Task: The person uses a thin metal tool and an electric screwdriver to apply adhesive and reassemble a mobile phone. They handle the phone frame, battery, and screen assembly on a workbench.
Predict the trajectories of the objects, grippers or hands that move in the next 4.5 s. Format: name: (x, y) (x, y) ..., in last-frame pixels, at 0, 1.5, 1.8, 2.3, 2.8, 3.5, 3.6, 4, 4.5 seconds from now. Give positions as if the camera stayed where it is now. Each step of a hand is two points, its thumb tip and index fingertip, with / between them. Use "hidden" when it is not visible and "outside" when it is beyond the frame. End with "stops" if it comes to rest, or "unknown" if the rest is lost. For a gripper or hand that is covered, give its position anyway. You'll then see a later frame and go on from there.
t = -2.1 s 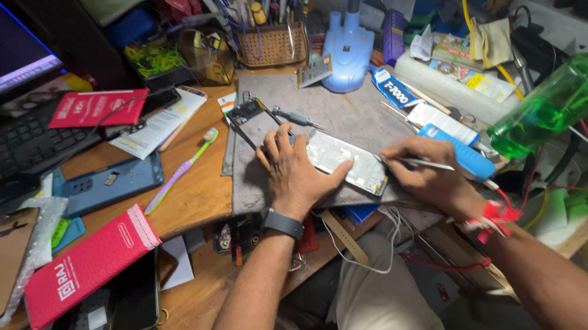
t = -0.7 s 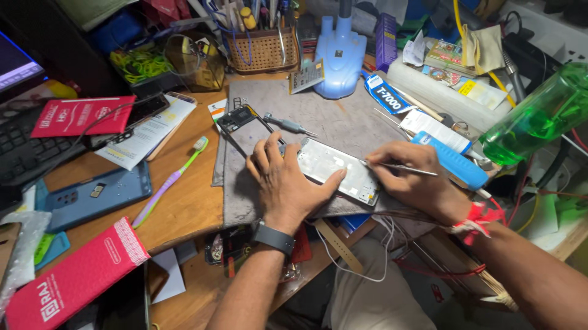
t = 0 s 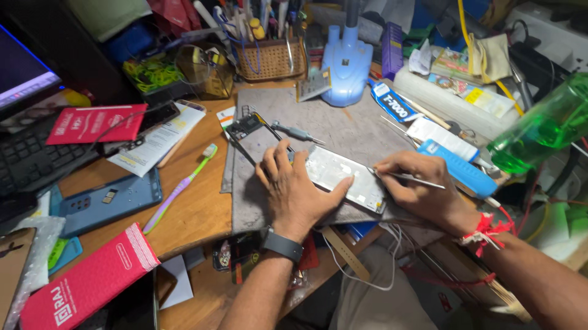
thin metal tweezers: (408, 178) (395, 179) (395, 178) (412, 168) (418, 156) (400, 204) (409, 188) (405, 198) (449, 181)
phone body with silver plate: (344, 178) (341, 178) (342, 179) (344, 177) (352, 184) (355, 187) (354, 186) (353, 188) (346, 184)
left hand: (351, 180)/(306, 152) (348, 182)/(310, 150) (350, 183)/(311, 151) (351, 183)/(310, 148) (345, 184)/(349, 161) (347, 189)/(351, 149) (347, 191)/(358, 156) (347, 192)/(355, 161) (325, 167)/(304, 148)
right hand: (382, 174)/(380, 167) (375, 175)/(374, 168) (373, 173)/(373, 168) (380, 169)/(382, 165) (389, 156)/(389, 153) (389, 192)/(374, 180) (395, 185)/(383, 173) (391, 190)/(381, 174) (415, 173)/(409, 169)

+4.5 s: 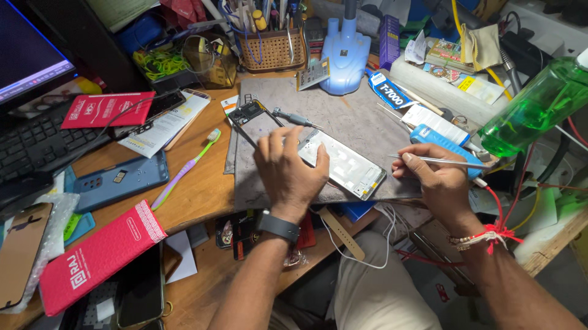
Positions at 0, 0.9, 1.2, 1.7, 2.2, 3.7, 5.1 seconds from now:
thin metal tweezers: (439, 161) (422, 177) (418, 173) (427, 179) (427, 180) (397, 159) (374, 147)
left hand: (323, 148)/(303, 130) (345, 168)/(305, 133) stops
right hand: (407, 154)/(402, 151) (390, 170)/(390, 166) (388, 169)/(389, 165) (394, 171)/(395, 168) (395, 171)/(396, 170) (370, 155)/(372, 152) (350, 146)/(352, 140)

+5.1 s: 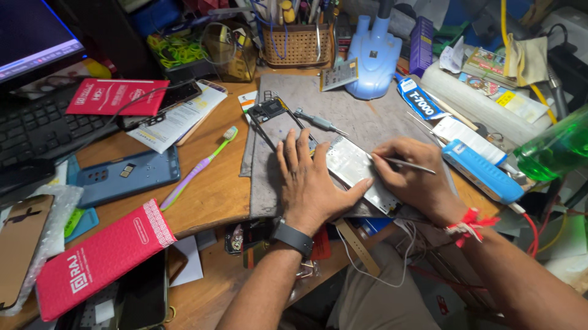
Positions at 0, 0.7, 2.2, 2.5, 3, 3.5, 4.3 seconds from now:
thin metal tweezers: (401, 163) (395, 156) (374, 142) (375, 142) (376, 131) (377, 132) (371, 133)
right hand: (375, 159)/(378, 153) (367, 153)/(370, 149) (352, 141)/(354, 137) (353, 142)/(354, 137) (349, 136)/(350, 136) (350, 137)/(352, 136) (346, 139)/(349, 138)

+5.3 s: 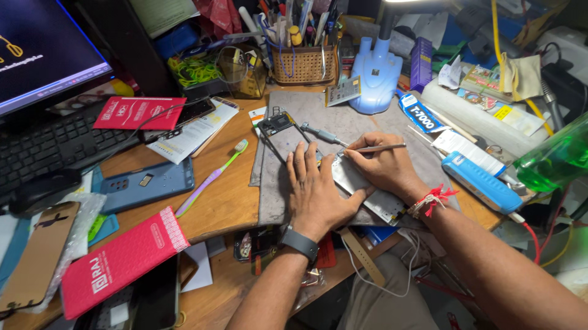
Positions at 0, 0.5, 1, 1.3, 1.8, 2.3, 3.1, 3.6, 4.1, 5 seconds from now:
thin metal tweezers: (373, 149) (369, 152) (375, 146) (375, 149) (371, 152) (373, 149) (373, 148) (377, 148) (383, 144) (385, 140)
left hand: (367, 192)/(329, 153) (365, 193)/(329, 154) (365, 193)/(328, 154) (366, 193)/(328, 154) (366, 194)/(329, 154) (366, 193)/(328, 155) (366, 194)/(329, 155) (366, 193)/(328, 155) (359, 176)/(329, 154) (347, 179)/(328, 158)

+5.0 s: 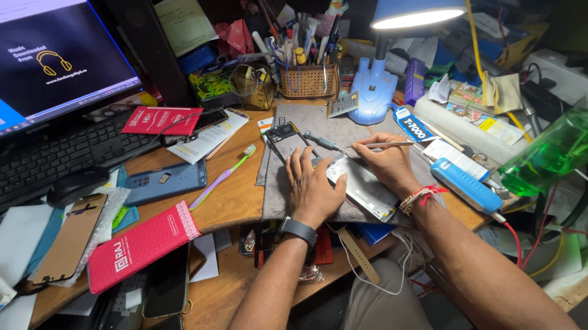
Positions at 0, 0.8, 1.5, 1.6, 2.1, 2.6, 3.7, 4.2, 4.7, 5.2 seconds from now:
thin metal tweezers: (379, 145) (451, 185) (442, 189) (434, 191) (396, 192) (419, 162) (453, 202) (447, 203) (438, 202) (438, 198)
phone body with silver plate: (361, 187) (365, 188) (365, 190) (363, 191) (363, 186) (364, 183) (383, 177) stops
left hand: (345, 178)/(329, 159) (348, 159)/(344, 154) (335, 130)/(332, 133) (320, 134)/(314, 139) (307, 218)/(285, 194) (340, 214)/(315, 167) (393, 182)/(370, 159) (394, 181)/(369, 159) stops
right hand: (355, 146)/(359, 147) (421, 181)/(419, 176) (411, 182)/(408, 182) (401, 188)/(403, 184) (370, 208)/(388, 181) (400, 180)/(389, 150) (432, 189)/(432, 183) (429, 191)/(432, 187) (421, 187)/(426, 185) (419, 180)/(421, 175)

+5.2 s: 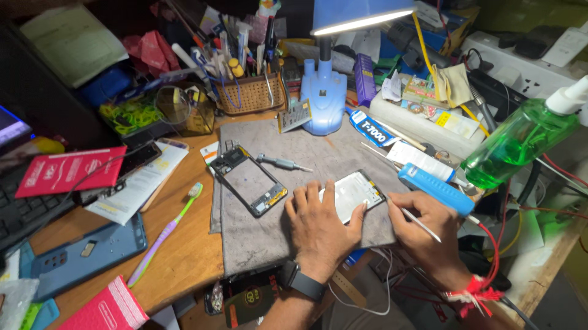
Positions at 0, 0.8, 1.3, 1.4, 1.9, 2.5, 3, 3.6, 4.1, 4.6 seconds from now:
thin metal tweezers: (413, 219) (400, 207) (395, 195) (389, 181) (395, 168) (389, 174) (397, 179) (391, 184) (394, 186) (412, 174)
left hand: (363, 205)/(328, 181) (364, 207)/(331, 183) (361, 206)/(329, 183) (361, 208)/(330, 186) (361, 209)/(328, 187) (364, 211)/(333, 189) (354, 186)/(339, 183) (322, 160)/(317, 174) (342, 182)/(333, 188) (326, 168)/(317, 177)
right hand: (391, 201)/(392, 195) (388, 197)/(389, 194) (377, 186)/(377, 182) (371, 171)/(375, 171) (367, 171)/(373, 172) (360, 176)/(365, 177) (368, 178)/(373, 179) (364, 184)/(368, 184) (364, 185)/(370, 183) (388, 167)/(386, 162)

